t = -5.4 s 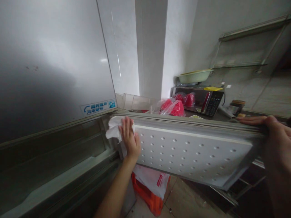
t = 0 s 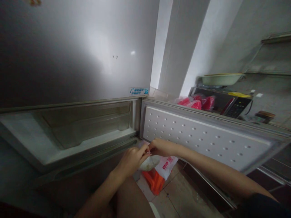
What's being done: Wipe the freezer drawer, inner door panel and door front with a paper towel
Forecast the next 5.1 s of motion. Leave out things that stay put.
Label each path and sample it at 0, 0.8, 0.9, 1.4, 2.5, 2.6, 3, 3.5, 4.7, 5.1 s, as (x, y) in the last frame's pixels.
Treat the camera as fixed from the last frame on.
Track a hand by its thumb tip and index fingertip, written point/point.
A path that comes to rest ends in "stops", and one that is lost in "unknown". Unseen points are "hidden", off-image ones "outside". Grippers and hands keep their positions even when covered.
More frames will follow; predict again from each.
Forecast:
white paper towel: (149, 161) (155, 106) (155, 106) (151, 115) (148, 117) (152, 112) (148, 119) (145, 136) (226, 123) (191, 117)
freezer door with dimpled white inner panel: (196, 136) (203, 136) (203, 135) (203, 136) (197, 133) (197, 133) (196, 133) (196, 132) (187, 128) (186, 127)
left hand: (149, 154)/(150, 154) (151, 103)/(156, 99) (150, 105)/(155, 100) (149, 106)/(152, 101) (150, 102)/(153, 100) (150, 102)/(152, 99) (150, 101)/(152, 100) (150, 101)/(153, 100) (152, 101)/(153, 101) (153, 101)/(154, 99)
right hand: (150, 155)/(147, 157) (151, 117)/(148, 114) (150, 117)/(146, 112) (146, 125)/(144, 122) (146, 130)/(144, 128) (147, 122)/(145, 119) (144, 129)/(143, 125) (149, 142)/(146, 139) (224, 132)/(225, 120) (191, 127)/(189, 116)

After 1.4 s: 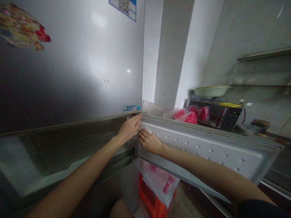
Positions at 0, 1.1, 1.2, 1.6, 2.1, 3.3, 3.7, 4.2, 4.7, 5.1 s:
white paper towel: (145, 131) (142, 132) (145, 127) (142, 134) (140, 153) (219, 136) (184, 131) (154, 125) (231, 138) (242, 139)
freezer door with dimpled white inner panel: (196, 151) (191, 149) (191, 149) (191, 148) (190, 147) (181, 143) stops
left hand: (141, 123)/(144, 117) (142, 118)/(145, 115) (142, 118)/(145, 115) (142, 117)/(145, 115) (142, 117)/(145, 116) stops
right hand: (140, 142)/(138, 138) (140, 147)/(139, 144) (141, 138)/(139, 135) (139, 146)/(137, 141) (144, 160)/(141, 156) (219, 145)/(217, 133) (185, 142)/(182, 130) (155, 135)/(152, 126) (227, 148)/(225, 134) (235, 150)/(238, 136)

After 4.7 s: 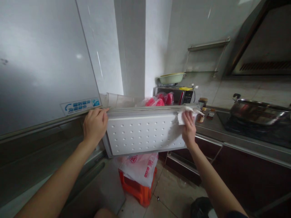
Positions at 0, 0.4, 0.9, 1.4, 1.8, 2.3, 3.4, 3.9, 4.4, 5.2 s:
white paper towel: (187, 116) (194, 115) (190, 142) (197, 117) (180, 116) (115, 127) (185, 120) (109, 133) (137, 129) (155, 127)
right hand: (186, 124)/(183, 114) (190, 125)/(192, 113) (182, 146)/(187, 140) (188, 126)/(193, 117) (176, 126)/(177, 114) (116, 136)/(111, 131) (176, 128)/(179, 118) (108, 142)/(105, 139) (141, 139)/(136, 135) (154, 137)/(150, 128)

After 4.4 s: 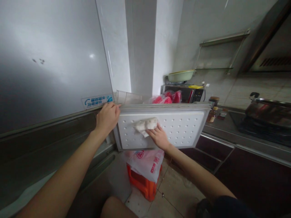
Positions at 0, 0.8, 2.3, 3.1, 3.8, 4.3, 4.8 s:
white paper towel: (146, 125) (164, 124) (190, 129) (123, 143) (198, 135) (133, 142) (129, 153)
right hand: (150, 135)/(145, 131) (162, 134)/(159, 125) (183, 138)/(185, 129) (130, 151)/(124, 145) (192, 141)/(193, 132) (138, 150)/(133, 147) (135, 158)/(129, 154)

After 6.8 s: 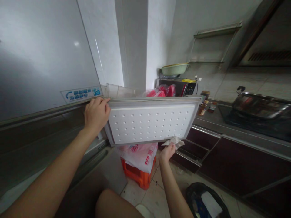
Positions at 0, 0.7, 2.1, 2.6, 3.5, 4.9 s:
white paper towel: (174, 142) (189, 151) (176, 143) (185, 142) (119, 148) (192, 133)
right hand: (173, 142)/(169, 139) (195, 153)/(194, 150) (181, 144)/(178, 142) (186, 145)/(182, 147) (116, 152)/(110, 150) (184, 135)/(182, 132)

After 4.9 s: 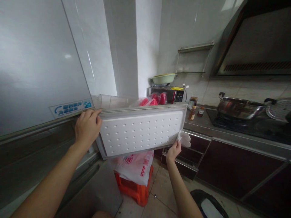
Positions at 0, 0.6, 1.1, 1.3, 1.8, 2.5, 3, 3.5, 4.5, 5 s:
white paper towel: (184, 139) (189, 108) (183, 140) (178, 144) (183, 112) (173, 142) (176, 108) (167, 143) (156, 146) (157, 126)
right hand: (177, 141)/(175, 139) (180, 115)/(182, 107) (177, 146)/(177, 141) (172, 148)/(173, 144) (174, 119)/(176, 111) (167, 146)/(169, 140) (168, 117)/(169, 108) (162, 148)/(163, 141) (155, 151)/(151, 149) (158, 134)/(155, 134)

